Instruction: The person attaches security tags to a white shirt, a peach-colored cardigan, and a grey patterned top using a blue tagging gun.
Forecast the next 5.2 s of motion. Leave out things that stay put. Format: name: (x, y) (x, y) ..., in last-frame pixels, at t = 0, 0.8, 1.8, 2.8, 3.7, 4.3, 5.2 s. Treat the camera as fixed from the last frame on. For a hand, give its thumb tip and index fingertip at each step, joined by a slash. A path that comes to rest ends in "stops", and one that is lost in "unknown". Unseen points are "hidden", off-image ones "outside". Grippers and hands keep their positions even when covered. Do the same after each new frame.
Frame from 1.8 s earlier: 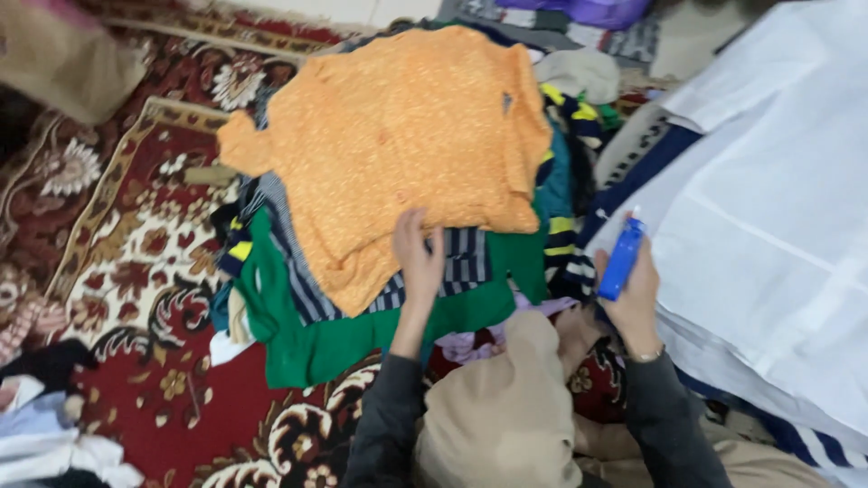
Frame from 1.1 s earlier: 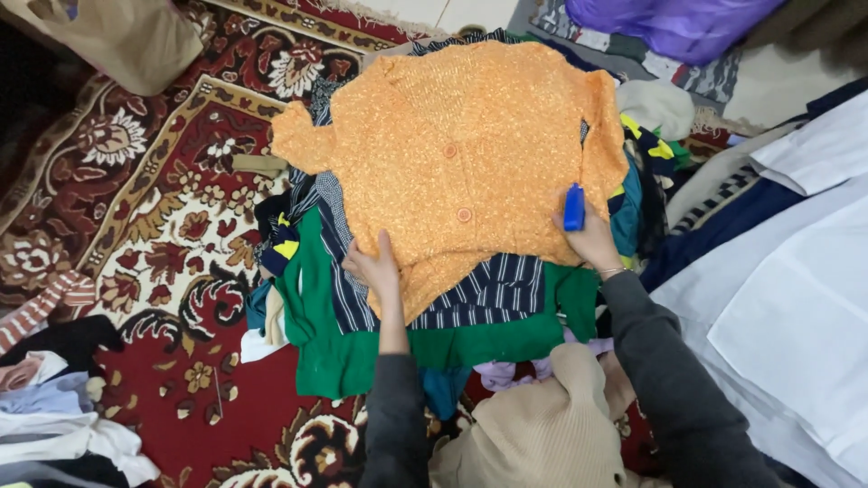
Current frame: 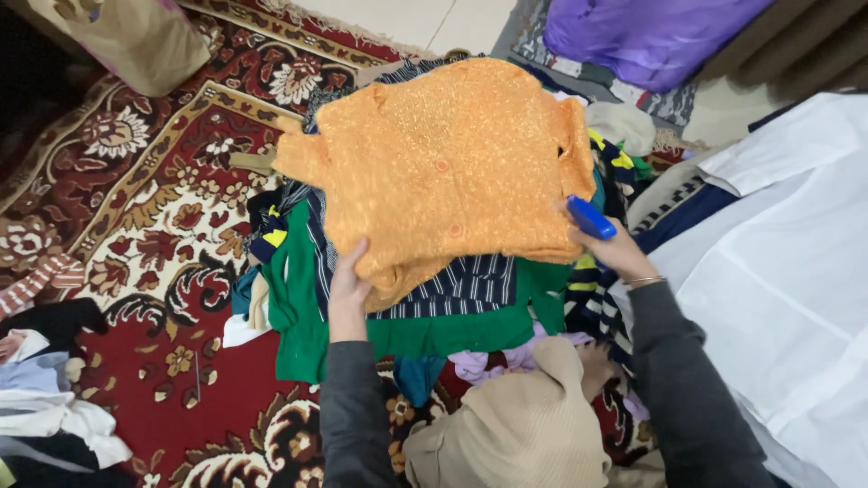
peach knit cardigan: (450, 169) (457, 212) (455, 249) (463, 252) (483, 265) (488, 276) (495, 275)
blue tagging gun: (590, 218) (565, 229) (583, 237) (554, 196) (558, 207) (546, 268) (574, 281)
left hand: (364, 240)/(359, 229) (394, 260)/(394, 266) (357, 261)/(324, 241) (413, 246)/(386, 240) (437, 311)/(390, 259) (427, 292)/(389, 266) (469, 313)/(416, 266)
right hand: (558, 227)/(559, 225) (534, 242)/(551, 241) (572, 260)/(580, 247) (544, 219)/(552, 178) (514, 224)/(542, 208) (523, 296)/(539, 249) (551, 290)/(563, 280)

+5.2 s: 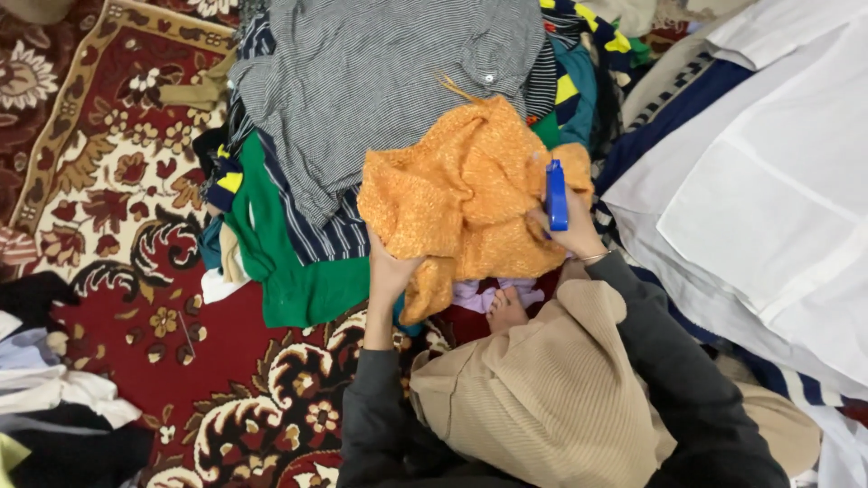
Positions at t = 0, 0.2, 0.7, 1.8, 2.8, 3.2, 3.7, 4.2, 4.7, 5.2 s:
peach knit cardigan: (468, 201) (480, 200) (530, 192) outside outside outside outside (821, 283) (825, 294) (819, 296)
blue tagging gun: (556, 197) (564, 192) (643, 206) outside outside outside outside outside outside outside
left hand: (441, 247)/(378, 201) (465, 239)/(410, 187) (525, 245)/(486, 172) outside (860, 159)/(809, 175) (807, 110)/(762, 102) outside (801, 283)/outside (793, 290)/outside (782, 294)/outside
right hand: (531, 210)/(544, 197) (525, 203)/(543, 192) (590, 210)/(612, 195) outside outside outside outside outside outside outside

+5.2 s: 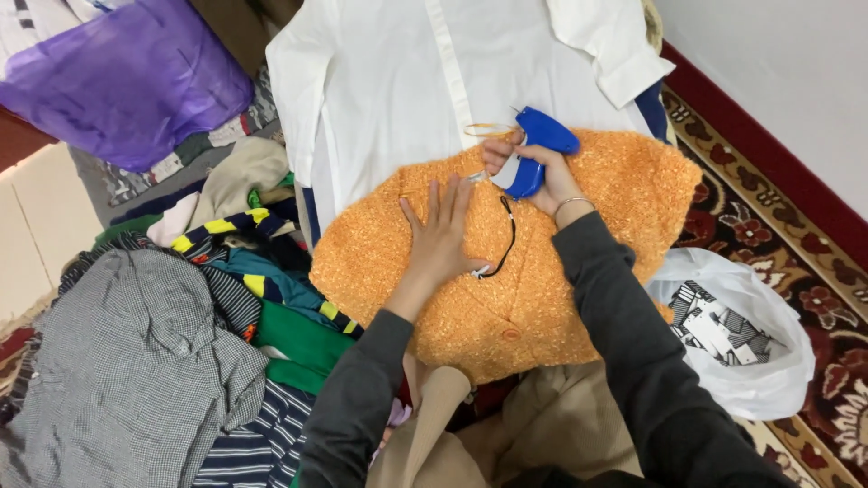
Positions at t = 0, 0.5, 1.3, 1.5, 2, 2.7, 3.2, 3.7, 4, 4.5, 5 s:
blue tagging gun: (536, 146) (570, 269) (819, 403) (820, 387) (745, 339) (716, 334) (781, 351) (796, 360) (825, 363) (801, 361) (798, 358)
black-and-white patterned tag: hidden hidden hidden hidden hidden (714, 321) (715, 321) (759, 330) (736, 306) (750, 312) (746, 307)
left hand: (493, 273)/(468, 181) (493, 269)/(462, 178) (575, 257)/(594, 200) (626, 299)/(664, 273) (707, 341)/(718, 326) (696, 327)/(702, 313) (706, 327)/(714, 313) (782, 332)/(767, 314) (760, 299)/(750, 294) (769, 307)/(766, 300) (763, 300)/(765, 291)
right hand: (513, 144)/(511, 137) (552, 262)/(541, 251) (848, 423)/(816, 399) (837, 381)/(828, 361) (715, 338)/(739, 324) (705, 342)/(720, 335) (739, 330)/(757, 335) (755, 338)/(774, 340) (808, 340)/(788, 318) (804, 342)/(751, 329) (800, 340)/(756, 335)

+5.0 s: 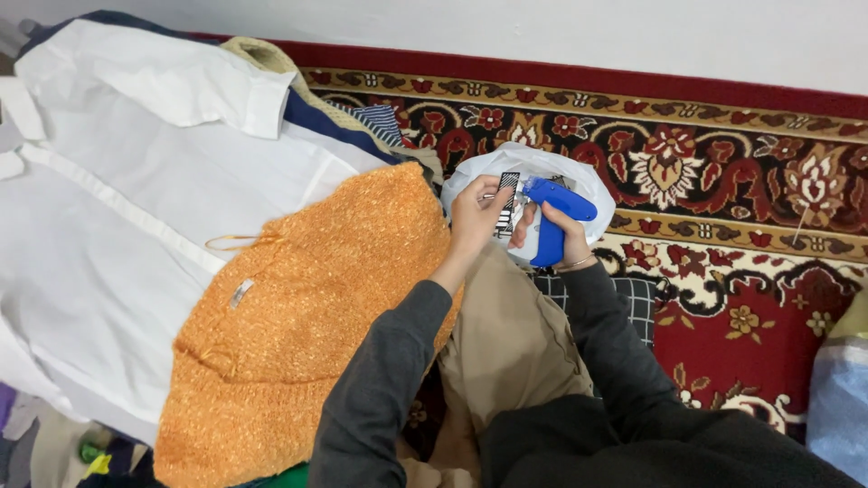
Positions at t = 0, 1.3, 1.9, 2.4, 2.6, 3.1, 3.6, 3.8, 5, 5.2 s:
peach knit cardigan: (309, 319) (309, 319) (309, 319) (320, 346) (321, 342) (326, 335) (327, 335) (327, 335) (322, 342) (320, 344)
blue tagging gun: (553, 214) (367, 329) (319, 311) (280, 270) (282, 269) (292, 267) stops
black-and-white patterned tag: (506, 202) (317, 347) (288, 322) (253, 285) (257, 285) (267, 280) stops
left hand: (508, 190)/(505, 182) (296, 360)/(297, 353) (259, 335)/(259, 328) (251, 312)/(239, 314) (258, 310)/(244, 317) (263, 321)/(253, 313) (262, 321)/(254, 312) (262, 321)/(256, 312) (254, 330)/(251, 326) (251, 330)/(249, 325)
right hand: (542, 202)/(522, 220) (336, 344)/(336, 324) (287, 320)/(284, 311) (258, 268)/(246, 286) (263, 266)/(248, 284) (273, 264)/(262, 279) stops

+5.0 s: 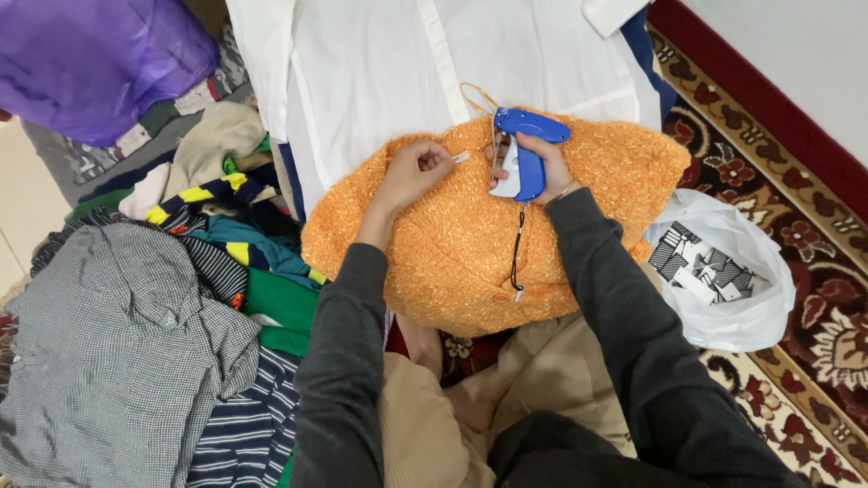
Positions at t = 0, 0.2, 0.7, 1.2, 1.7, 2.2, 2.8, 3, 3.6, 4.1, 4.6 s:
peach knit cardigan: (486, 222) (485, 222) (486, 221) (487, 224) (487, 221) (491, 200) stops
blue tagging gun: (525, 148) (525, 148) (526, 148) (527, 150) (527, 147) (528, 147) (509, 130) (564, 164) (829, 305) (779, 280) (690, 248)
left hand: (453, 168)/(450, 162) (453, 165)/(451, 161) (442, 151)/(442, 144) (454, 164)/(452, 159) (457, 165)/(448, 162) (438, 142)/(437, 143) (622, 175)/(623, 168) (683, 183)/(696, 177) (753, 210)/(767, 209) (694, 211)/(712, 199) (519, 137)/(524, 127)
right hand: (517, 134)/(493, 138) (517, 135)/(493, 138) (517, 134)/(494, 137) (518, 136)/(494, 140) (517, 135)/(495, 138) (516, 132)/(494, 135) (552, 146)/(536, 146) (585, 183)/(575, 175) (857, 297)/(832, 272) (791, 269)/(764, 247) (697, 234)/(674, 220)

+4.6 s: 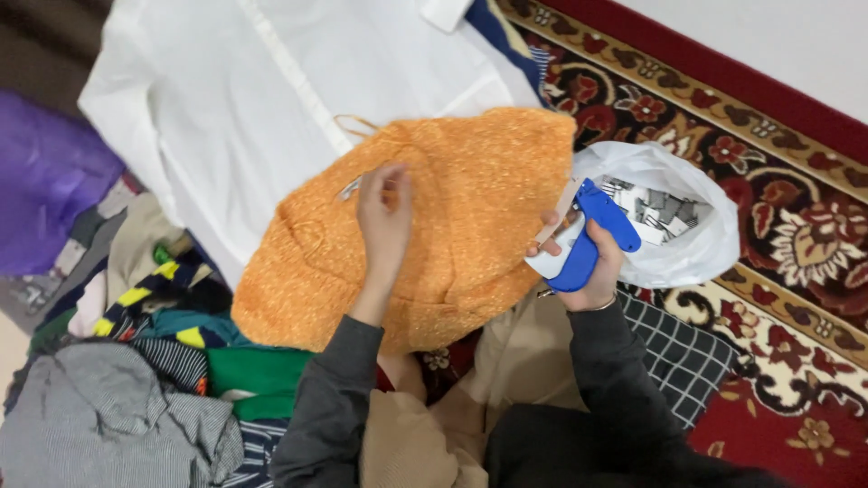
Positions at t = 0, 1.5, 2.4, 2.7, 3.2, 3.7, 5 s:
peach knit cardigan: (414, 230) (404, 249) stops
blue tagging gun: (591, 236) (415, 210) (411, 212) (402, 208) (400, 204) (384, 207) (385, 210)
black-and-white patterned tag: hidden (386, 215) (381, 219) (370, 208) (365, 210) (357, 219) (360, 223)
left hand: (406, 179)/(406, 168) (365, 193)/(359, 195) (363, 197)/(363, 194) (358, 202)/(356, 191) stops
right hand: (593, 221)/(570, 214) (399, 207)/(389, 209) (387, 212)/(383, 212) (377, 209)/(374, 209) (378, 201)/(374, 206) (350, 210)/(360, 213) (364, 191)/(363, 223)

